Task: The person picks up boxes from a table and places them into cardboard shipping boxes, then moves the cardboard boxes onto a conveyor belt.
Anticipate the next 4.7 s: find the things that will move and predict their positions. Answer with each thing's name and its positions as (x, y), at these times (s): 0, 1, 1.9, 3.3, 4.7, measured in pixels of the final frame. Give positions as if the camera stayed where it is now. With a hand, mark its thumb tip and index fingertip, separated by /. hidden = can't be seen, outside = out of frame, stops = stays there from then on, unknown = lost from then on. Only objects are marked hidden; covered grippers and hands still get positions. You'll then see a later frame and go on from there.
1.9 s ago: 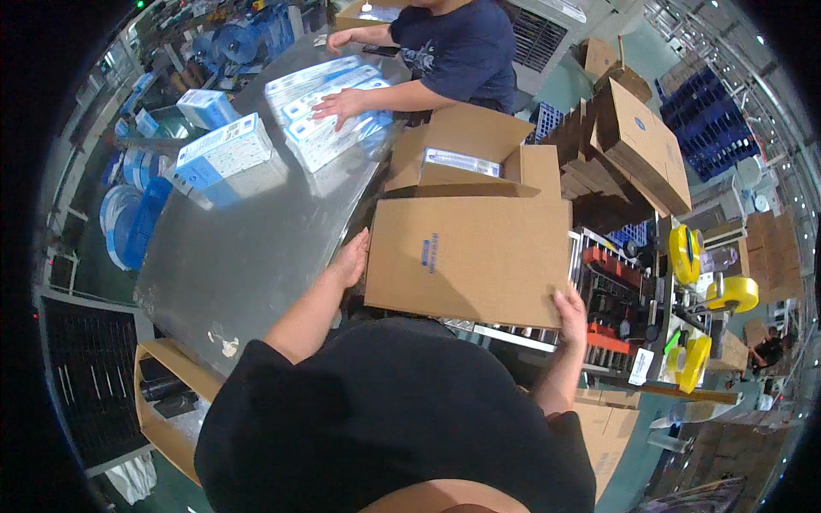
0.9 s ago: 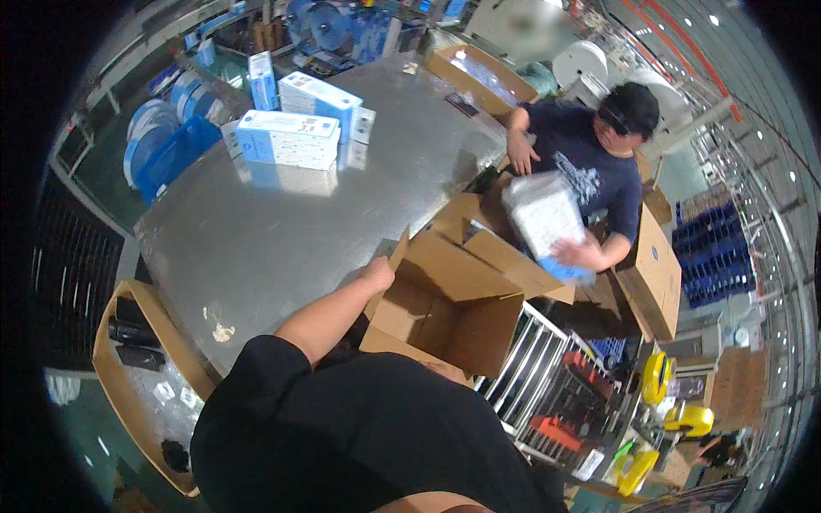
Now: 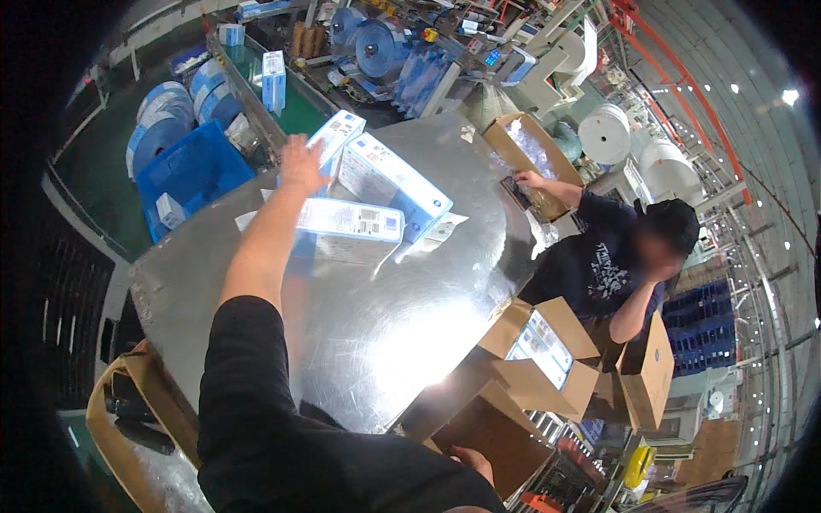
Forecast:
brown cardboard shipping box: (488, 436) (484, 426) (484, 426) (478, 415) (464, 417)
three blue and white product packs: (344, 221) (399, 328) (341, 381) (459, 423) hidden
three blue and white product packs: hidden hidden (418, 218) (418, 218) (390, 242)
left hand: (327, 177)/(318, 138) (382, 210)/(373, 195) (287, 381)/(291, 357) (348, 457)/(338, 444) (347, 248)/(355, 208)
right hand: (454, 459)/(456, 451) (397, 370)/(410, 342) (388, 404)/(372, 386) (443, 429)/(454, 413) (448, 269)/(467, 223)

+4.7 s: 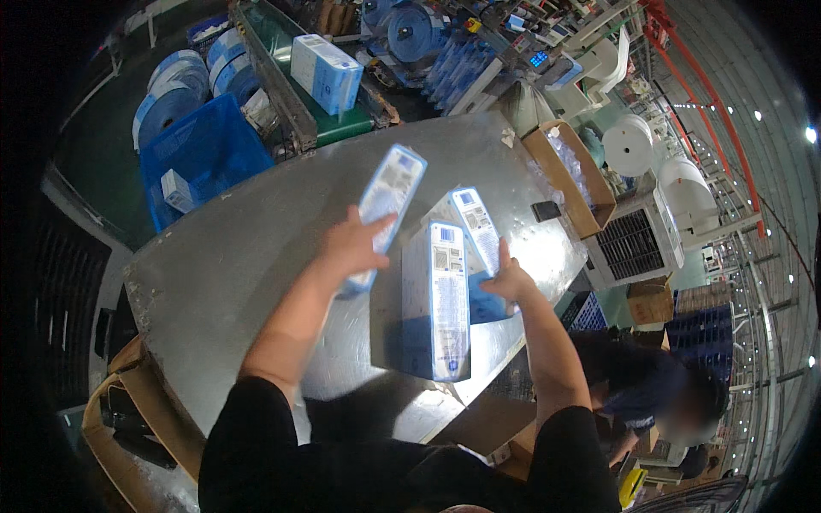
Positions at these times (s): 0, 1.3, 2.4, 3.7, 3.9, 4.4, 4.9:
brown cardboard shipping box: (494, 433) (494, 433) (494, 433) (497, 462) (486, 458) (492, 467) (478, 463)
three blue and white product packs: (434, 263) (573, 476) (505, 442) (480, 457) (464, 445) (489, 467) hidden
left hand: (381, 263)/(392, 218) (493, 492)/(486, 479) (201, 454)/(193, 450) (464, 478)/(457, 474) (462, 478)/(455, 472) (448, 501)/(480, 470) (444, 457)/(457, 434)
right hand: (482, 287)/(505, 238) (596, 480)/(599, 449) (502, 446)/(520, 432) (485, 452)/(480, 456) (491, 446)/(485, 453) (505, 481)/(509, 473) (466, 492)/(486, 477)

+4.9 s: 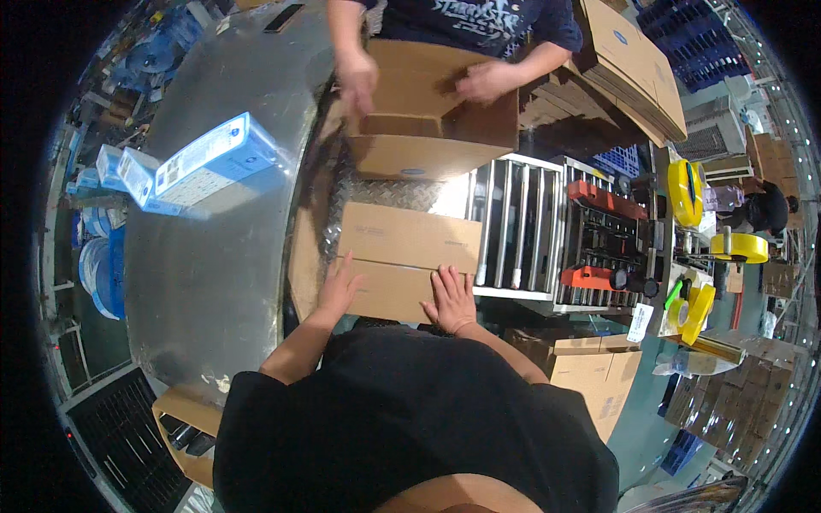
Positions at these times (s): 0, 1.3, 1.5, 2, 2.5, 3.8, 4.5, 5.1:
brown cardboard shipping box: (405, 263) (597, 223) (603, 226) hidden hidden hidden hidden hidden
brown cardboard shipping box: (595, 382) (633, 380) (620, 389) (637, 427) outside (530, 375) (491, 356) (411, 381)
left hand: (361, 280)/(348, 248) (586, 237)/(587, 212) (562, 266)/(561, 247) (405, 288)/(400, 275) (397, 213)/(373, 195) (380, 357)/(383, 308) (388, 287)/(379, 252) (325, 224)/(341, 225)
right hand: (424, 303)/(436, 272) (535, 354)/(560, 343) (532, 371)/(543, 360) (564, 394)/(571, 387) (597, 508)/outside (466, 325)/(481, 320) (501, 274)/(513, 243) (532, 279)/(531, 254)

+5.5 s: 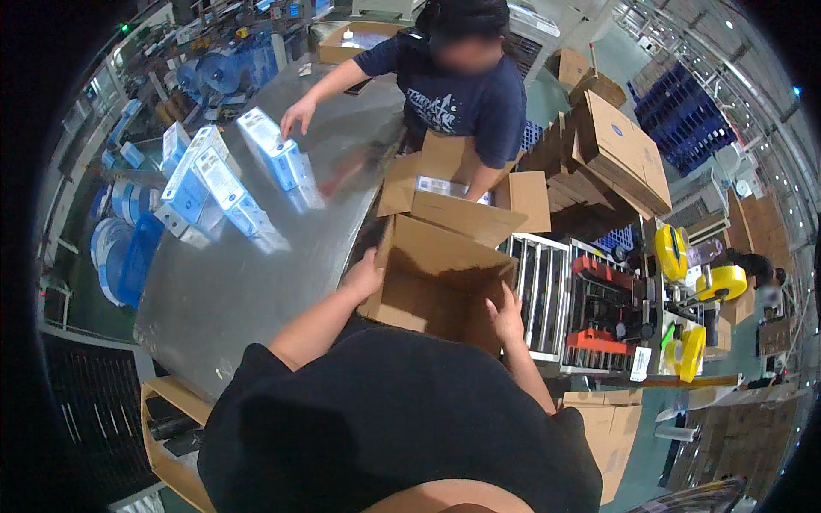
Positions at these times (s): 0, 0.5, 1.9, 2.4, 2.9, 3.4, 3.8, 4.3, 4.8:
brown cardboard shipping box: (443, 285) (439, 281) (446, 279) (457, 281) (430, 272) (438, 280) stops
three blue and white product packs: hidden hidden (196, 177) (196, 177) (203, 177) (229, 153) (260, 156) (275, 269) (272, 251)
left hand: (387, 272)/(371, 259) (368, 271)/(360, 270) (387, 268)/(385, 266) (393, 284)/(379, 274) (191, 206)/(163, 211) (224, 141)/(196, 153) (251, 157)/(238, 134) (257, 291)/(239, 271) (255, 309)/(251, 277)
right hand: (488, 302)/(507, 281) (444, 343)/(445, 329) (456, 329)/(457, 319) (439, 321)/(438, 312) (397, 309)/(401, 302) (441, 301)/(448, 293) (372, 234)/(377, 224) (327, 279)/(341, 265) (339, 276)/(331, 255)

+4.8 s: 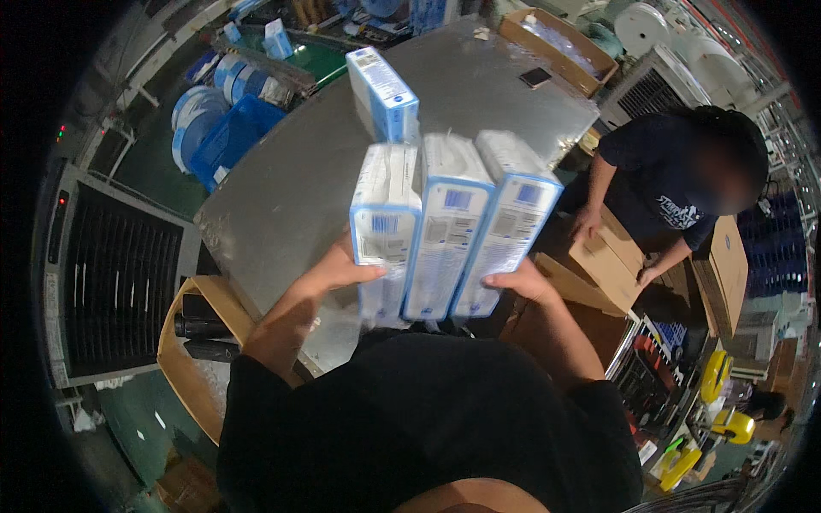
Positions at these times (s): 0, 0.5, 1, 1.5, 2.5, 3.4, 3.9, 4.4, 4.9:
brown cardboard shipping box: (571, 327) (571, 327) (564, 346) (563, 351) (557, 299) (549, 317) (552, 305) stops
three blue and white product packs: (443, 231) (611, 335) (541, 348) (548, 349) (521, 313) stops
three blue and white product packs: (382, 92) (382, 92) (382, 92) (382, 92) (382, 92) (382, 92) (384, 91) (441, 151) (437, 239)
left hand: (384, 273)/(387, 233) (513, 341)/(527, 313) (388, 329)/(379, 310) (243, 401)/(235, 405) (238, 409)/(241, 415) (435, 254)/(435, 238) (356, 95)/(332, 91) (415, 182)/(388, 152) (384, 250)/(388, 223)
right hand: (488, 281)/(480, 252) (639, 374)/(643, 331) (565, 332)/(569, 328) (524, 378)/(526, 360) (493, 330)/(494, 309) (488, 329)/(494, 316) (505, 244)/(507, 237) (483, 191)/(495, 178) (482, 262)/(473, 244)

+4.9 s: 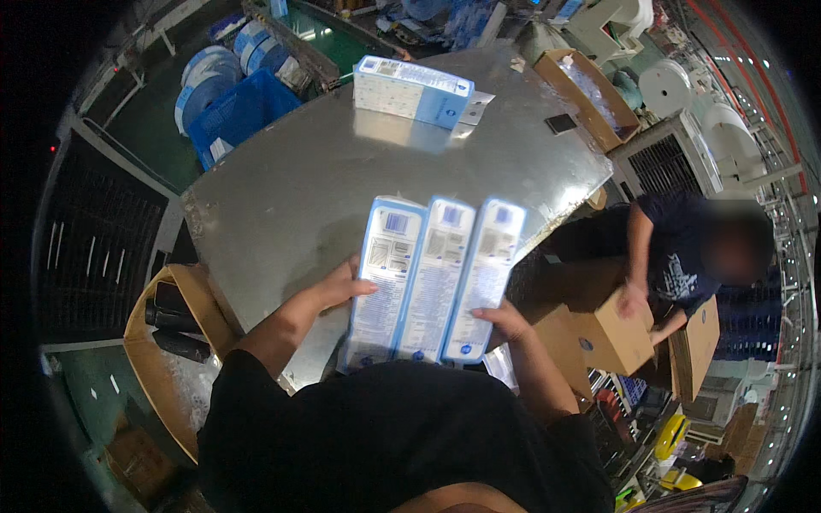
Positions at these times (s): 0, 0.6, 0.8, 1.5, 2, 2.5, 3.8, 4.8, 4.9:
brown cardboard shipping box: (545, 359) (518, 377) (507, 361) (498, 365) (519, 378) (583, 400) hidden hidden hidden
three blue and white product packs: (434, 282) (518, 381) (506, 372) (531, 369) hidden hidden hidden hidden hidden
brown cardboard shipping box: hidden hidden outside outside outside outside outside (561, 427) (559, 429)
left hand: (378, 287)/(384, 253) (466, 392)/(463, 371) (465, 367)/(462, 347) (485, 363)/(505, 333) (505, 384)/(513, 361) (584, 402)/(592, 391) (507, 393)/(509, 383) (498, 300)/(493, 267) (505, 310)/(498, 275)
right hand: (475, 313)/(467, 289) (560, 389)/(575, 372) (506, 411)/(521, 376) (551, 386)/(569, 378) (541, 403)/(561, 392) (598, 422)/(610, 419) outside/(528, 512) (589, 438)/(602, 441) (570, 435)/(586, 432)

